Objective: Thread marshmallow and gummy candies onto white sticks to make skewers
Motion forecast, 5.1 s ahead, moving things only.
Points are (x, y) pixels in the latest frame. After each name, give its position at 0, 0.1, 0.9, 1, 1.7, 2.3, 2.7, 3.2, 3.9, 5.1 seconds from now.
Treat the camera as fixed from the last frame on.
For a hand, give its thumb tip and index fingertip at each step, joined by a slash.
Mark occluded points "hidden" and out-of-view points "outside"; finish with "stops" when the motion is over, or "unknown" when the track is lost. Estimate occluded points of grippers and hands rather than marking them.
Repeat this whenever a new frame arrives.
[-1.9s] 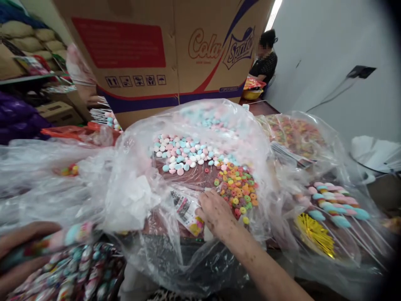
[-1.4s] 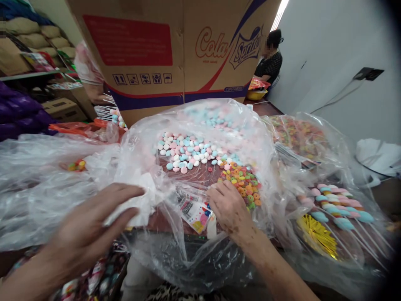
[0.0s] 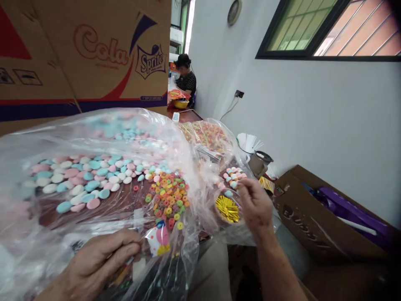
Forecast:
candy skewer with blue tip: (231, 183) (231, 183) (215, 203) (202, 211) (172, 228) (174, 225) (170, 227) (165, 234) (163, 237) (160, 243)
printed clear candy wrapper: (143, 251) (143, 252) (133, 250) (130, 248) (125, 259) (113, 265) (114, 267) (116, 265) (110, 270) (116, 272)
left hand: (141, 245)/(141, 257) (141, 246)/(140, 260) (133, 237)/(134, 250) (130, 235)/(132, 248) (131, 243)/(131, 254) (118, 248)/(117, 267) (119, 250)/(131, 253) (122, 247)/(134, 253) (125, 241)/(136, 244) (135, 254)/(142, 253)
right hand: (240, 186)/(237, 185) (248, 188)/(246, 192) (241, 212)/(234, 208) (230, 217)/(221, 214) (204, 223)/(197, 226) (206, 222)/(200, 226) (202, 223)/(193, 225) (197, 228)/(194, 234) (198, 227)/(199, 242) (194, 232)/(194, 246)

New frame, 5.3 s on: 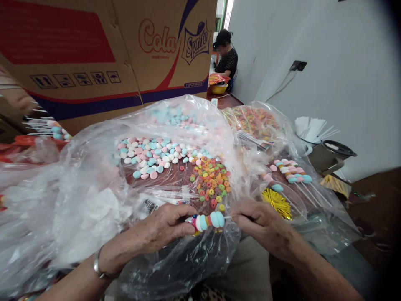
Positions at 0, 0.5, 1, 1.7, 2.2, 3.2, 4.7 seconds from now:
candy skewer with blue tip: (202, 222) (205, 215) (204, 225) (195, 223) (197, 225) (189, 226) (185, 241)
printed clear candy wrapper: (175, 232) (175, 228) (174, 237) (173, 234) (173, 235) (177, 236) (182, 243)
left hand: (195, 228)/(198, 226) (198, 233)/(197, 225) (192, 240)/(193, 231) (199, 236)/(195, 228) (200, 242)/(196, 230) (207, 244)/(195, 236) (209, 211)/(206, 232)
right hand: (238, 216)/(239, 229) (243, 209)/(244, 224) (236, 215)/(237, 226) (226, 216)/(229, 228) (232, 216)/(238, 230) (209, 219)/(216, 230) (206, 216)/(215, 226)

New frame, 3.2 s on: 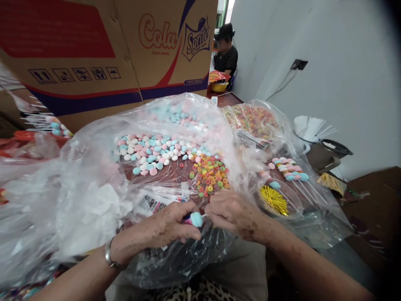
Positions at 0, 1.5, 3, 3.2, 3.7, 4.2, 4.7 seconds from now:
candy skewer with blue tip: (188, 221) (183, 234) (176, 237) (177, 243) (186, 217) (186, 211) (191, 217)
printed clear candy wrapper: (175, 230) (181, 237) (176, 237) (177, 243) (186, 217) (186, 211) (191, 217)
left hand: (205, 237)/(194, 230) (207, 206)/(204, 226) (205, 215)/(196, 230) (209, 227)/(202, 240) (200, 188)/(196, 197) (194, 185)/(192, 189) (207, 192)/(200, 199)
right hand: (207, 214)/(214, 224) (204, 210)/(213, 221) (204, 223)/(192, 208) (207, 226)/(205, 229) (266, 192)/(270, 200) (272, 191)/(265, 188) (273, 195)/(273, 201)

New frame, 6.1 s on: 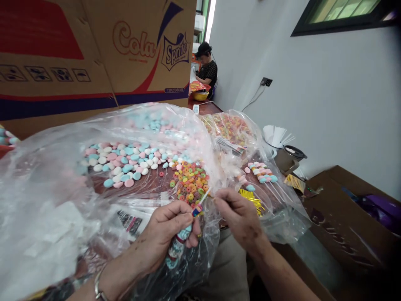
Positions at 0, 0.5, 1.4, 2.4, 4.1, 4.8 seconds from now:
candy skewer with blue tip: (179, 244) (172, 241) hidden (163, 182) (83, 224) hidden
printed clear candy wrapper: (179, 244) (172, 241) hidden (163, 184) (83, 224) hidden
gold twist tie: (210, 196) (181, 208) hidden hidden hidden hidden
left hand: (198, 214)/(196, 226) (187, 207)/(182, 214) (190, 209)/(190, 205) (167, 200)/(166, 185) (100, 243)/(87, 225) unknown
right hand: (220, 199)/(217, 206) (188, 210)/(188, 224) (194, 189)/(190, 196) (167, 209)/(168, 221) (152, 238)/(147, 248) (155, 212)/(162, 214)

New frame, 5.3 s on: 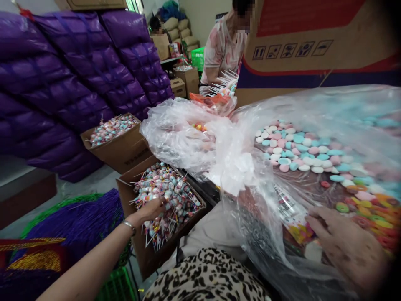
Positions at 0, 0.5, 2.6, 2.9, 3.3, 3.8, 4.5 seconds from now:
printed clear candy wrapper: (289, 212) (289, 212) hidden (291, 222) (300, 225) (297, 227) (299, 235)
left hand: (166, 209)/(167, 209) (184, 211)/(181, 217) unknown
right hand: (309, 221)/(308, 224) (329, 217)/(324, 222) unknown

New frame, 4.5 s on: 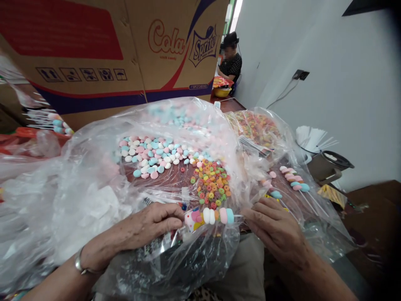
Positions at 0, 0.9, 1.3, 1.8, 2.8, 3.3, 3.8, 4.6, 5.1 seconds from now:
candy skewer with pink tip: (210, 217) (199, 240) (188, 245) (189, 241) (180, 241) (188, 231) (180, 233) (183, 187) (174, 194)
printed clear candy wrapper: (175, 229) (168, 254) (168, 256) (168, 253) (168, 246) (179, 235) (173, 234) (177, 182) (168, 191)
left hand: (184, 221)/(185, 230) (199, 269)/(194, 259) (202, 267)/(197, 255) unknown
right hand: (249, 218)/(239, 217) (232, 228)/(234, 239) (218, 235)/(222, 247) (221, 228)/(222, 238) (207, 231)/(210, 239) (222, 221)/(223, 231) (209, 229)/(213, 242) (202, 213)/(203, 228) (199, 219)/(191, 216)

